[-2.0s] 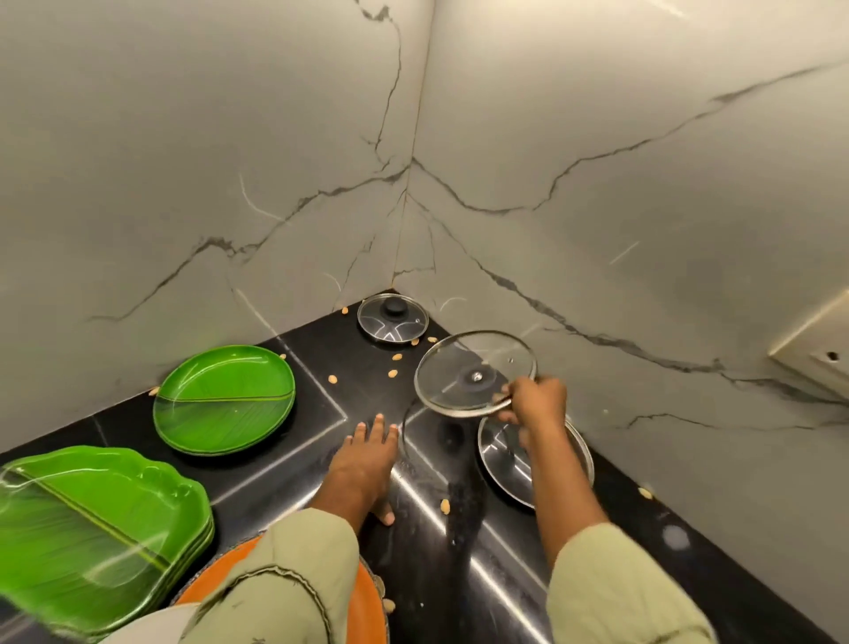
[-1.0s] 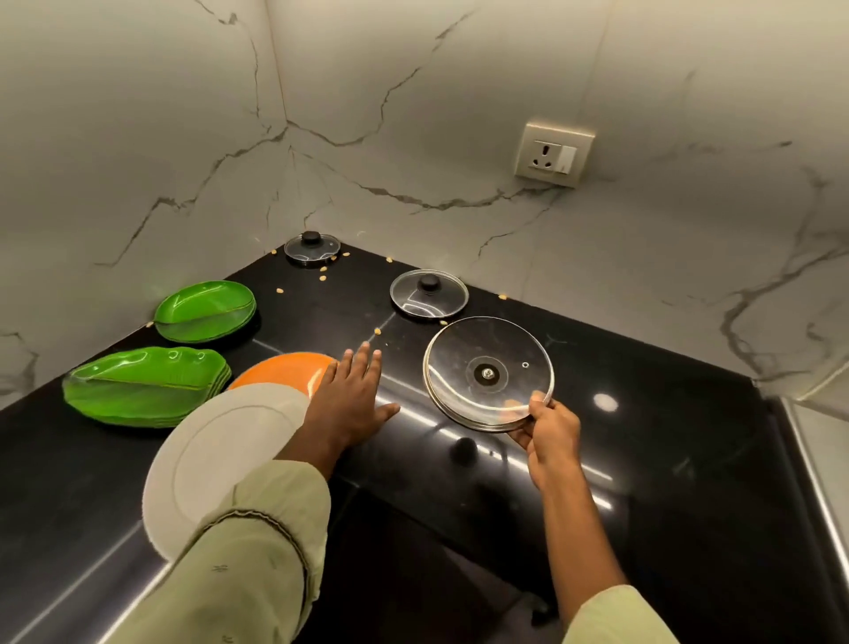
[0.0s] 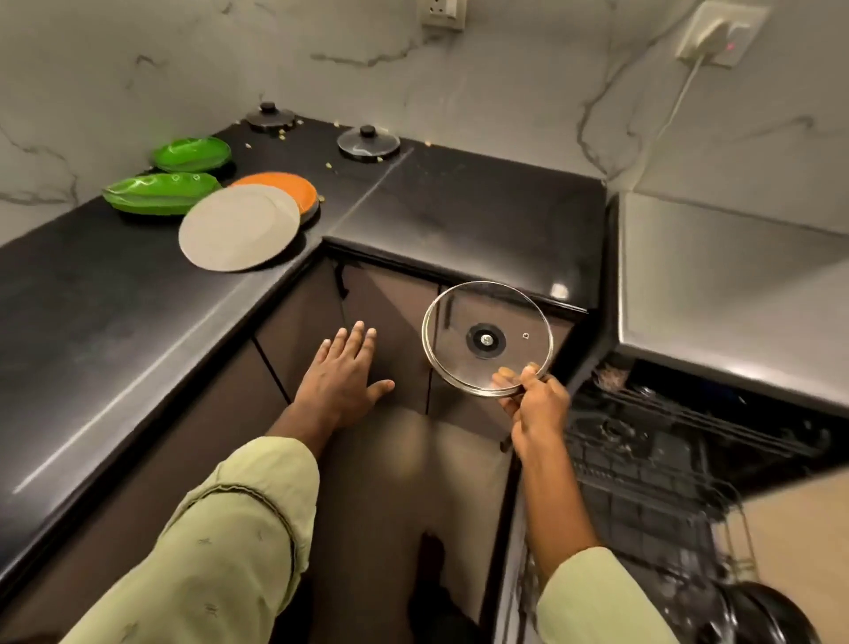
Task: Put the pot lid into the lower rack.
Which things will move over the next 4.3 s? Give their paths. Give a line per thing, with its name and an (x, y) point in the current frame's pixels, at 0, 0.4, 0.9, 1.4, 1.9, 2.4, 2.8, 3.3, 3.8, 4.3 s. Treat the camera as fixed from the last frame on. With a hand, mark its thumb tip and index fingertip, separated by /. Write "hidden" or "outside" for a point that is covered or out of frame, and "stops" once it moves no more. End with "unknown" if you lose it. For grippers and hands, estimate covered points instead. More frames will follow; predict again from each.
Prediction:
larger glass pot lid with black knob: (487, 339) (600, 510) outside outside (735, 614) (715, 621) (709, 614) (706, 610) (702, 605) (688, 608)
left hand: (392, 377)/(370, 322) (487, 514)/(467, 441) outside/(631, 590) outside/(637, 584) outside/(624, 599) (622, 640)/(605, 601) outside/(604, 614) stops
right hand: (524, 370)/(525, 367) (630, 539)/(629, 537) outside outside (747, 628)/(750, 630) (721, 626)/(738, 632) (711, 614)/(726, 622) (711, 616)/(725, 624) (709, 609)/(720, 609) (700, 619)/(710, 619)

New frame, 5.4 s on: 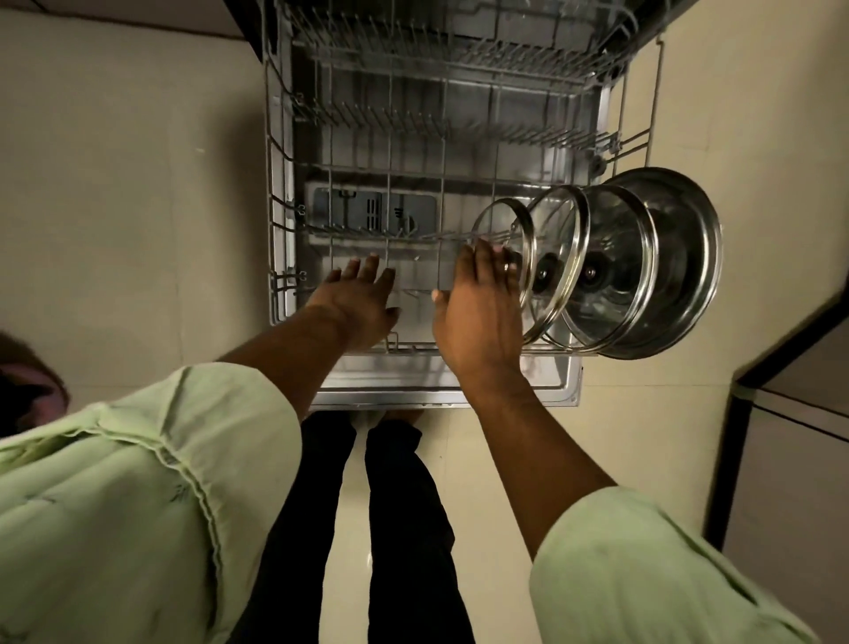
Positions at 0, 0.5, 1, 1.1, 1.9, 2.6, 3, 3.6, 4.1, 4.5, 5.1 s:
left hand: (399, 305)/(393, 258) (302, 347)/(283, 256) unknown
right hand: (440, 290)/(469, 238) (368, 327)/(425, 235) unknown

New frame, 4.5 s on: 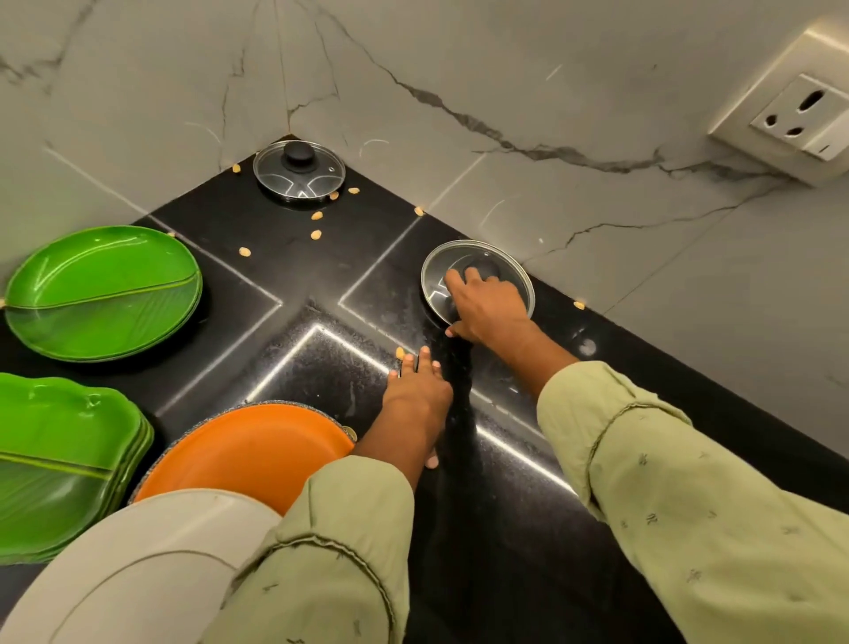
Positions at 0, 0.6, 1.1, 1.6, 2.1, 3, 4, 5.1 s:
medium glass pot lid with black knob: (478, 283) (498, 265) (590, 308) (686, 484) outside outside outside outside
left hand: (422, 455)/(430, 355) (423, 451)/(431, 354) (426, 458)/(431, 355) (563, 528)/(543, 438) outside outside outside outside
right hand: (451, 329)/(456, 279) (496, 296)/(484, 281) (626, 349)/(641, 322) (703, 580)/(749, 554) outside unknown

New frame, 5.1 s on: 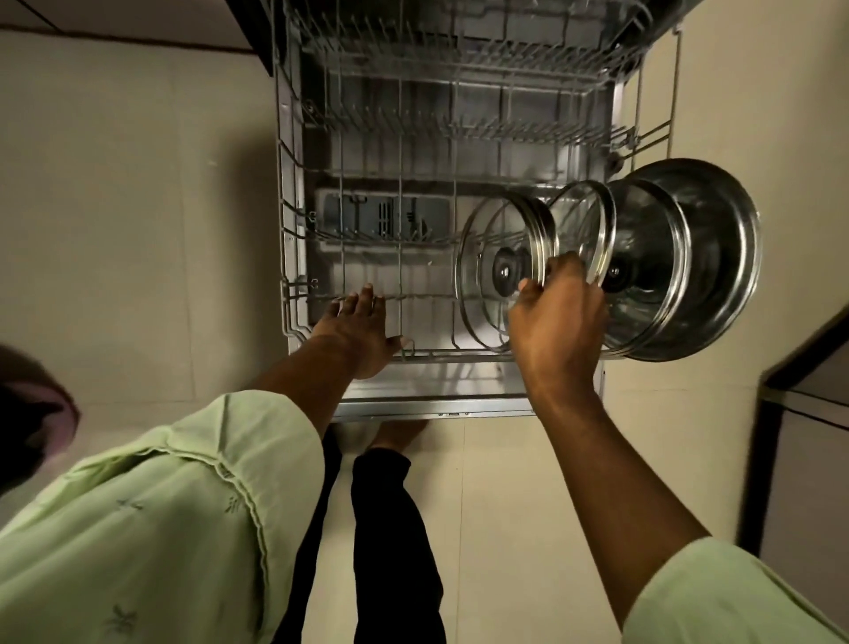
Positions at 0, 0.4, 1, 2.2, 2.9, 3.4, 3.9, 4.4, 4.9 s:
medium glass pot lid with black knob: (503, 272) (516, 264) (509, 268) (481, 261) (483, 275) (483, 275) hidden hidden hidden
left hand: (406, 333)/(380, 288) (399, 337)/(375, 288) (404, 334)/(372, 286) (396, 338)/(374, 285) (360, 336)/(348, 275) (51, 372)/outside unknown
right hand: (534, 281)/(547, 267) (548, 270)/(561, 265) (540, 273)/(561, 271) (507, 263)/(521, 260) (398, 321)/(426, 279) (132, 350)/(235, 171) unknown

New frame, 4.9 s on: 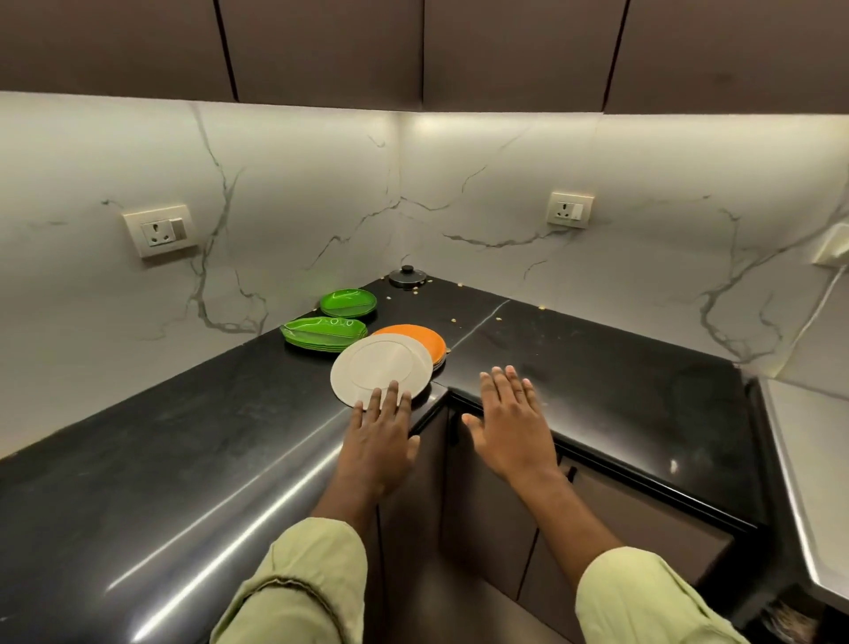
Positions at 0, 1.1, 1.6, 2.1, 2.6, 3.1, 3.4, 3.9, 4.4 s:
small glass pot lid with black knob: (407, 276) (407, 276) (407, 276) (407, 276) (405, 278) (402, 270) (404, 257) (435, 269) (473, 301)
left hand: (417, 431)/(404, 384) (432, 313)/(423, 292) (420, 307)/(411, 284) (408, 321)/(403, 300) (407, 316)/(403, 298) (410, 316)/(402, 297) (410, 316)/(403, 297) (406, 322)/(402, 299) (439, 301)/(423, 289)
right hand: (462, 409)/(484, 364) (457, 296)/(467, 277) (432, 279)/(440, 264) (409, 283)/(410, 272) (404, 284)/(404, 274) (406, 272)/(398, 271) (411, 261)/(404, 254) (445, 269)/(445, 264) (490, 297)/(483, 296)

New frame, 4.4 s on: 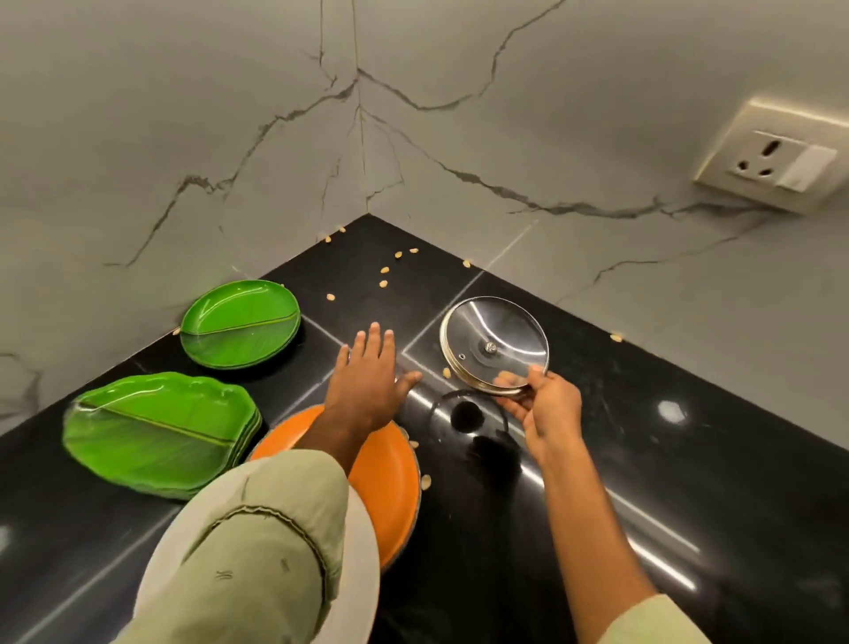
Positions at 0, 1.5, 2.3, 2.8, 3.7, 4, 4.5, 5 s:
small glass pot lid with black knob: (494, 345) outside hidden hidden outside outside outside outside
left hand: (418, 369)/(388, 326) outside unknown
right hand: (534, 370)/(520, 366) outside unknown

